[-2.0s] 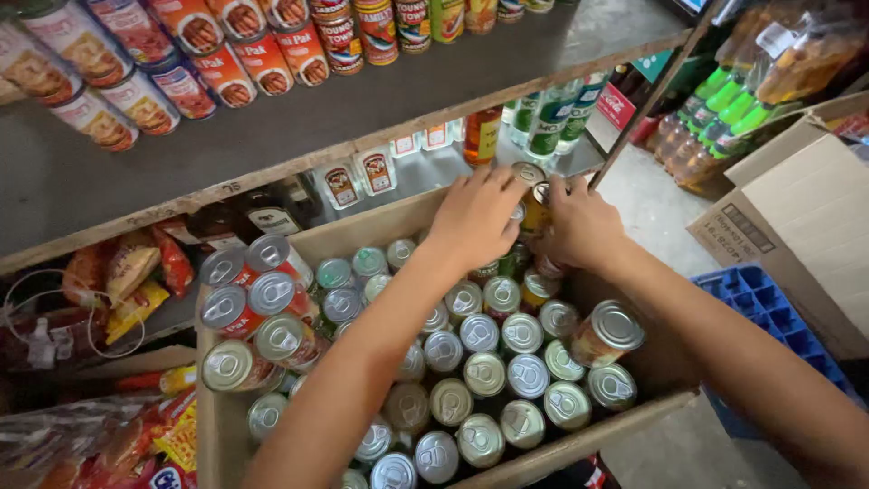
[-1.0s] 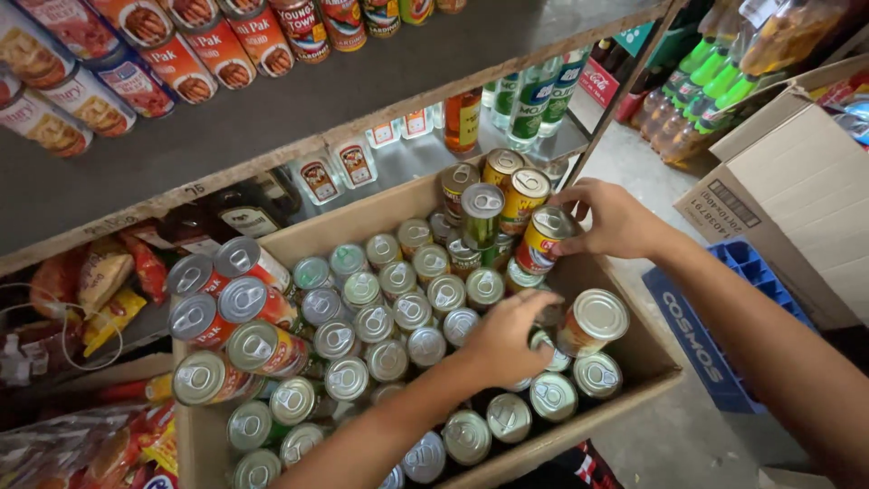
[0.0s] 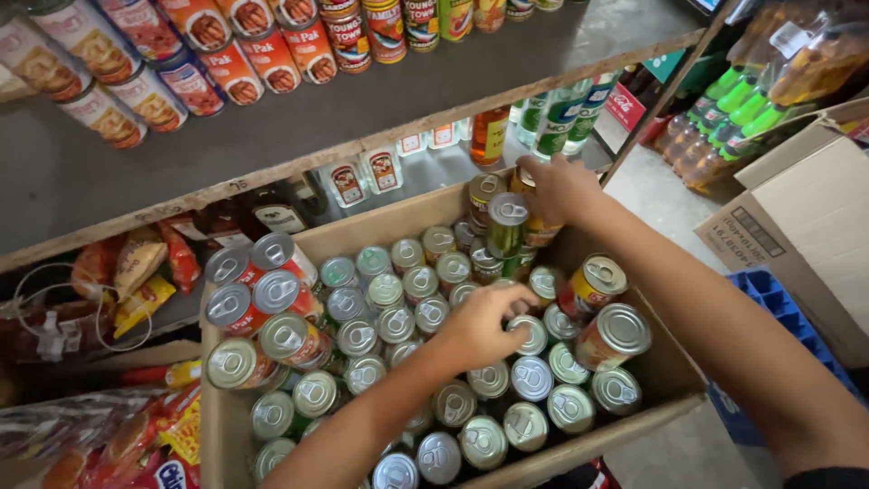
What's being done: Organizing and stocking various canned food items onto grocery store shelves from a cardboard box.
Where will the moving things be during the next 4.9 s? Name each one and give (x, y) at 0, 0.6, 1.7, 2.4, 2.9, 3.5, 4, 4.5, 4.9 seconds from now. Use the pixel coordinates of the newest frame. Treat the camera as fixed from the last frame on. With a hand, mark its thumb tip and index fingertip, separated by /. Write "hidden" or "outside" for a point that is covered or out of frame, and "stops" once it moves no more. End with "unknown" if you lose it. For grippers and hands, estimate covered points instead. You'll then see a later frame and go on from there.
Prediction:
red and yellow can with gold pull-tab lid: (592, 285) (592, 285) (592, 285) (592, 285) (602, 275) (543, 179) (526, 185) stops
wide orange can with plain lid: (611, 337) (611, 337) (611, 337) (613, 351) (594, 323) (549, 206) (551, 214) stops
yellow can with gold lid: (524, 181) (519, 167) (226, 427) (232, 405) stops
yellow can with gold lid: (542, 221) (557, 200) (280, 392) (290, 383) stops
left hand: (529, 332)/(534, 304) (418, 325)/(420, 295) (262, 438)/(228, 393) (478, 334)/(478, 302) (579, 299)/(625, 253) (525, 201)/(531, 183) (501, 261)/(467, 184) (506, 261)/(473, 191) (447, 223)/(432, 191)
right hand: (526, 199)/(522, 159) (528, 184)/(539, 162) (298, 434)/(253, 409) (625, 387)/(596, 301) (575, 342)/(573, 293) (542, 239)/(561, 198) (543, 248)/(562, 181) (545, 255)/(566, 173) (490, 216)/(496, 124)

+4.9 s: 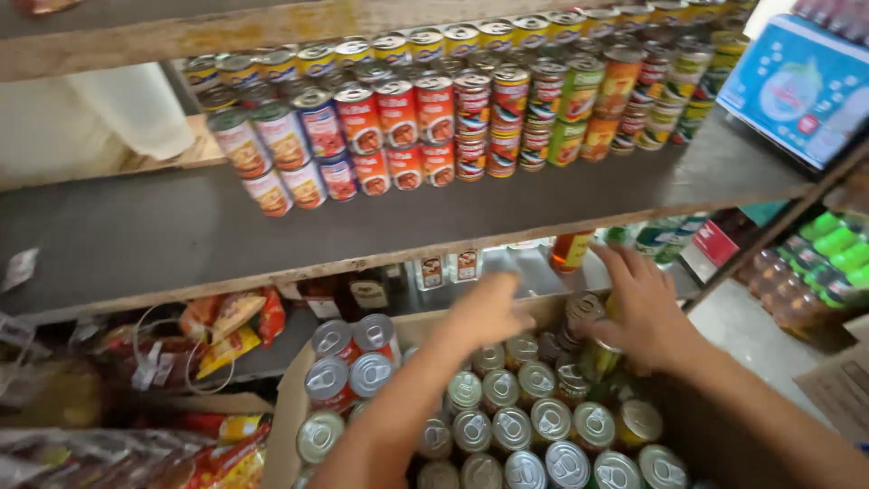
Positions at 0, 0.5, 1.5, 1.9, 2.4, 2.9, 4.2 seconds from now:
green Mega sardines can with yellow lid: (690, 122) (693, 113) (722, 133) (632, 227) outside outside hidden
green Mega sardines can with yellow lid: (718, 71) (724, 54) (781, 77) (695, 173) (447, 464) outside hidden
white and green Young's Town can: (684, 73) (684, 73) (684, 73) (684, 73) hidden hidden (702, 62)
left hand: (530, 327)/(517, 292) (592, 208)/(587, 186) (670, 188)/(657, 147) (659, 261)/(621, 203) outside/(385, 472) outside (617, 216)/(606, 188)
right hand: (579, 329)/(595, 243) (668, 137)/(711, 121) (730, 125)/(760, 105) (652, 231)/(667, 189) (479, 475)/(476, 356) outside/(355, 488) (638, 148)/(675, 119)

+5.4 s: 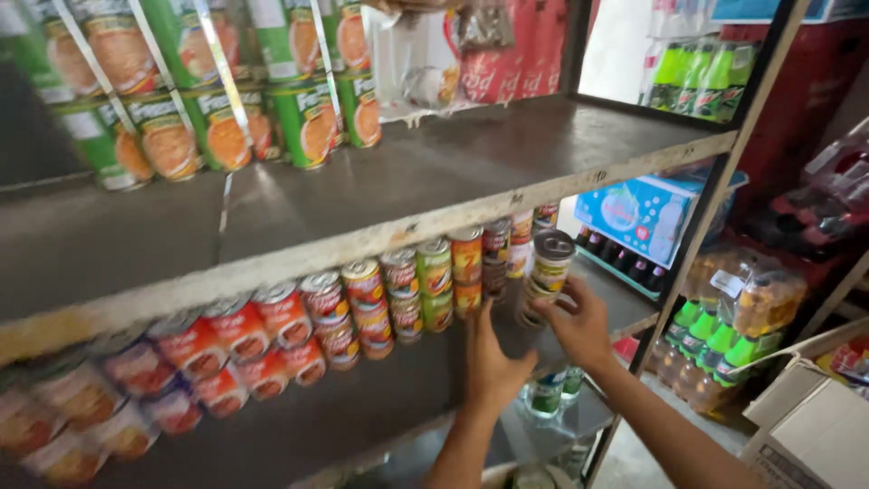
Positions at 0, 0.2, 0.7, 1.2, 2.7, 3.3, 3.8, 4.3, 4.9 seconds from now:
white and green Young's Town can: (535, 304) (523, 362) outside outside outside stops
white and green Young's Town can: (550, 261) (556, 304) outside outside outside stops
dark green and red sardines can: (494, 277) (494, 277) (494, 277) (494, 277) (494, 277) (494, 277) (488, 277) (513, 300) outside
dark green and red sardines can: (497, 239) (497, 239) (497, 239) (497, 239) (497, 239) (497, 239) (488, 233) (535, 246) outside
left hand: (534, 350)/(489, 296) (554, 385)/(518, 321) outside outside outside (493, 361)/(481, 338) (496, 333)/(482, 319) (506, 344)/(468, 305) outside
right hand: (537, 303)/(550, 275) (548, 362)/(550, 316) outside outside outside (506, 310)/(518, 298) (485, 267)/(502, 242) (527, 290)/(534, 268) outside/(437, 434)

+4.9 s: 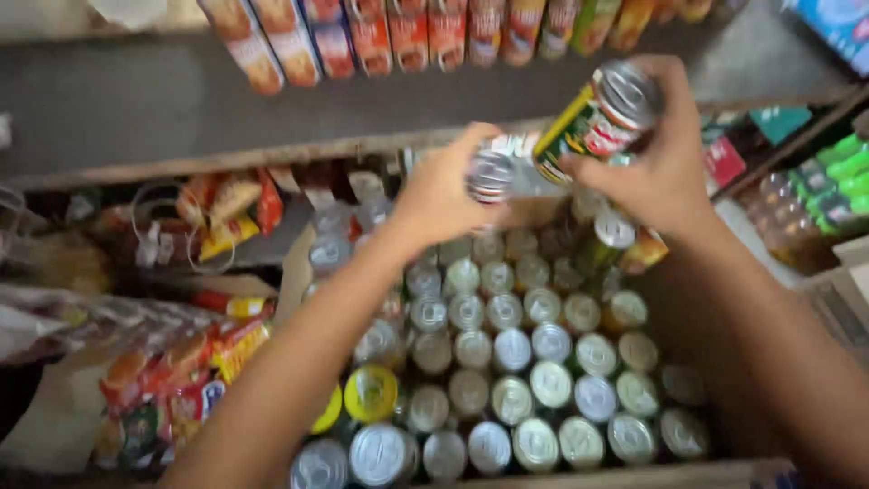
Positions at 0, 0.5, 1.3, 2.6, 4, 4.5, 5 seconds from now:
dark green and red sardines can: (490, 177) (425, 230) hidden hidden (417, 214) stops
dark green and red sardines can: (597, 122) (458, 236) (457, 218) stops
orange Lucky 7 can: (648, 17) (648, 17) (648, 17) (658, 23) (441, 259) (430, 259) (433, 262)
orange Lucky 7 can: outside outside outside outside (497, 234) (461, 258) (462, 259)
left hand: (510, 210)/(499, 140) (437, 254)/(431, 206) (545, 134)/(555, 115) (616, 85)/(600, 50) (435, 286)/(444, 230) (431, 278)/(425, 237) (425, 271)/(433, 237)
right hand: (564, 162)/(616, 89) (462, 254)/(465, 202) (549, 148)/(577, 83) (661, 11)/outside (476, 246)/(513, 210) (468, 276)/(481, 233) (473, 277)/(483, 228)

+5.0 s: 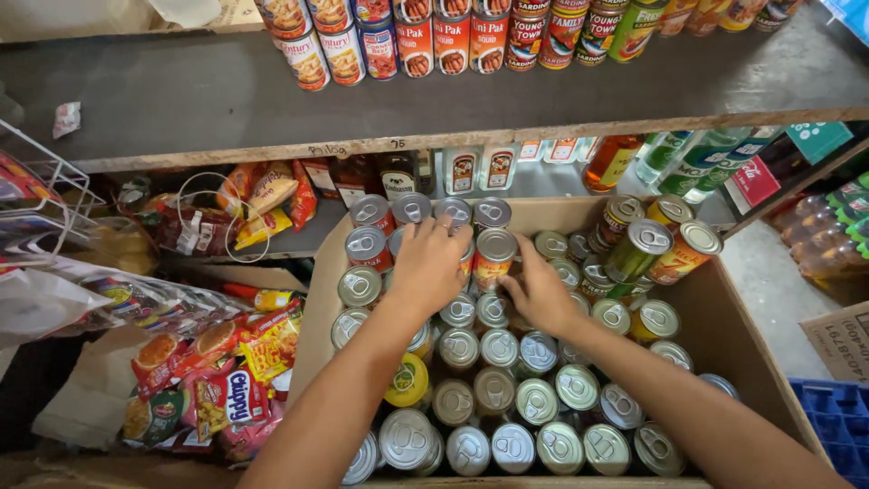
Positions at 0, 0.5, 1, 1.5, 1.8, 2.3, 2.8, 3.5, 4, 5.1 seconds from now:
light green Fresca can: (633, 34) (633, 34) (633, 34) (633, 34) (633, 34) (633, 34) (656, 35) (657, 78) (546, 243) (465, 290)
light green Fresca can: outside outside outside outside outside outside outside outside (599, 197) (502, 298)
left hand: (454, 271)/(464, 237) (456, 276)/(466, 237) (458, 276)/(467, 231) (461, 275)/(465, 234) (461, 276)/(463, 237) (538, 270)/(539, 239) (622, 115)/(621, 84) (636, 104)/(609, 39) (563, 272)/(551, 184) (468, 309)/(472, 256)
right hand: (500, 280)/(512, 232) (491, 287)/(504, 247) (488, 294)/(504, 256) (492, 297)/(507, 258) (492, 299)/(507, 261) (570, 261)/(568, 237) (659, 28)/outside (671, 47)/(710, 8) (580, 228)/(620, 143) (496, 323)/(529, 233)

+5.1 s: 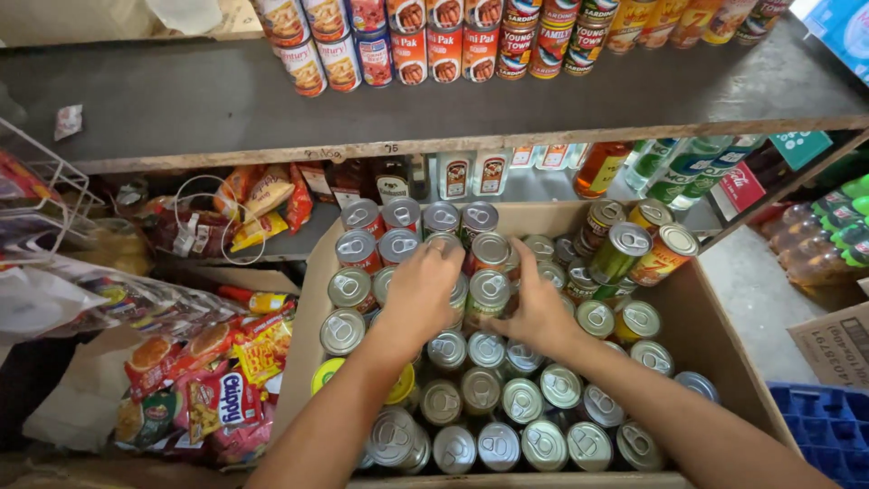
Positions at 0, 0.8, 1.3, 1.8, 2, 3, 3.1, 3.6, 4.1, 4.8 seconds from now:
green Young's Town sardines can: (585, 48) (585, 48) (585, 48) (589, 41) (590, 46) (509, 294) (500, 320) (455, 338) (458, 336) hidden
green Young's Town sardines can: outside outside outside outside outside (539, 236) (519, 265) (511, 339) (492, 335) hidden
left hand: (454, 310)/(458, 258) (461, 315)/(459, 260) (481, 309)/(470, 248) (505, 234)/(486, 206) (496, 233)/(486, 217) (532, 309)/(511, 224) (517, 328)/(493, 228) (452, 364)/(460, 292) (443, 350)/(467, 291) (516, 303)/(517, 257)
right hand: (482, 324)/(514, 236) (484, 333)/(487, 249) (545, 291)/(508, 252) (594, 30)/outside (588, 18)/outside (525, 299)/(528, 236) (515, 309)/(523, 244) (510, 367)/(514, 295) (491, 370)/(500, 304) (542, 293)/(538, 224)

